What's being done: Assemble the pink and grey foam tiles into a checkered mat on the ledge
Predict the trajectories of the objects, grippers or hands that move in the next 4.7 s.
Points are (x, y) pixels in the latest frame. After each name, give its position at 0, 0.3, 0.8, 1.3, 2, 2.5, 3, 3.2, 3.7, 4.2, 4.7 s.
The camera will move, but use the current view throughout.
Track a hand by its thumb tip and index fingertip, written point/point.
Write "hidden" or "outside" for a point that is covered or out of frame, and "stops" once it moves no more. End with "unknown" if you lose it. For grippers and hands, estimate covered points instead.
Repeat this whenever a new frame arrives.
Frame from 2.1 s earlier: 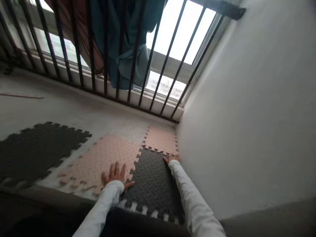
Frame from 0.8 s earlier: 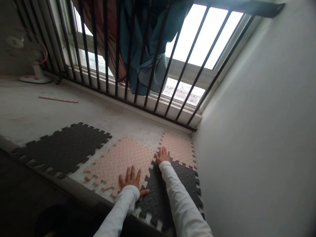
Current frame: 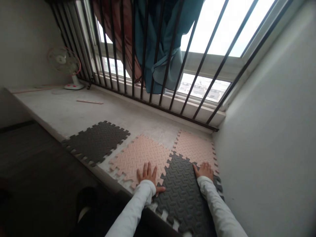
grey foam tile: (97, 141) (97, 141) (101, 139) (136, 129) (162, 131) stops
left hand: (165, 190)/(156, 167) (147, 172)/(148, 159) (95, 164)/(104, 158) (145, 138)/(147, 135) (172, 145)/(176, 143) (175, 147)/(177, 146) (174, 146)/(176, 146) (173, 147)/(176, 146) (176, 151)/(178, 146) (168, 148)/(162, 140) (158, 147)/(154, 139)

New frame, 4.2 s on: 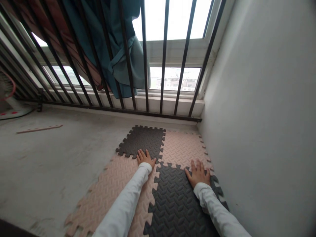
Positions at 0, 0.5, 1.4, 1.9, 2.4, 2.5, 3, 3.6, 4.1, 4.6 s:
left hand: (154, 159)/(145, 151) (141, 162)/(135, 153) (129, 160)/(123, 152) (131, 164)/(125, 155) (134, 167)/(127, 156) stops
right hand: (186, 169)/(192, 161) (187, 169)/(192, 160) (186, 169)/(192, 160) (186, 169)/(192, 160) (162, 147)/(166, 140) (159, 145)/(163, 139) (158, 134)/(163, 132) (161, 142)/(162, 150) (164, 150)/(166, 158) unknown

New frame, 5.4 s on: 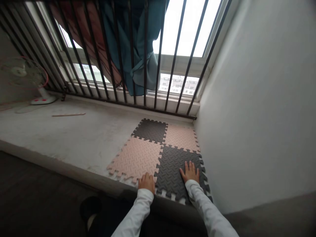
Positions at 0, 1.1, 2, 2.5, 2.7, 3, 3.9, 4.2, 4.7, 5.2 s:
pink foam tile: (137, 158) (137, 158) (137, 158) (137, 158) (137, 158) (137, 158) (137, 158) (135, 165) (128, 153) outside
left hand: (152, 181)/(151, 178) (149, 196)/(150, 193) (147, 199)/(150, 190) (148, 198)/(150, 191) (148, 198)/(150, 191) (149, 199)/(150, 191) (149, 200)/(150, 191) (149, 199)/(150, 191) (117, 166)/(119, 166) outside
right hand: (180, 169)/(186, 163) (185, 179)/(189, 173) unknown

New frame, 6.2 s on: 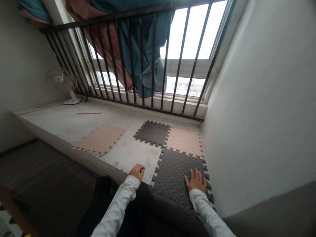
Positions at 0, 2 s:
grey foam tile: (153, 133) (100, 128)
left hand: (142, 168)/(144, 169) (87, 137)/(86, 139)

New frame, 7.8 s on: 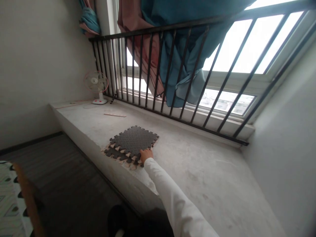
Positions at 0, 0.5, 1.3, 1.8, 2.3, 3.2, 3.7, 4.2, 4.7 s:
grey foam tile: (135, 141) (197, 188) (228, 207) (240, 217) (239, 216) (234, 210) (243, 219) (247, 222) (248, 226)
right hand: (142, 155)/(141, 153) (241, 224)/(228, 217) outside outside outside (252, 227)/(248, 217) (227, 227)/(222, 208) (198, 225)/(198, 215) outside/(200, 226)

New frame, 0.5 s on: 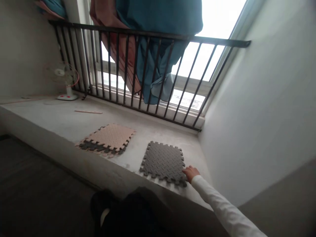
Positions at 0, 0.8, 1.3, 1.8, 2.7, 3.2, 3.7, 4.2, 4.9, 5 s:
grey foam tile: (163, 162) (182, 170) (188, 174) (188, 174) (187, 173) (190, 175) stops
right hand: (186, 176)/(181, 175) (194, 194)/(197, 187) (203, 200)/(206, 190) (203, 199)/(206, 191) (195, 179)/(194, 175) (180, 182)/(179, 172) (162, 184)/(162, 179) (167, 192)/(163, 185) (166, 185)/(163, 183) (166, 186)/(162, 183)

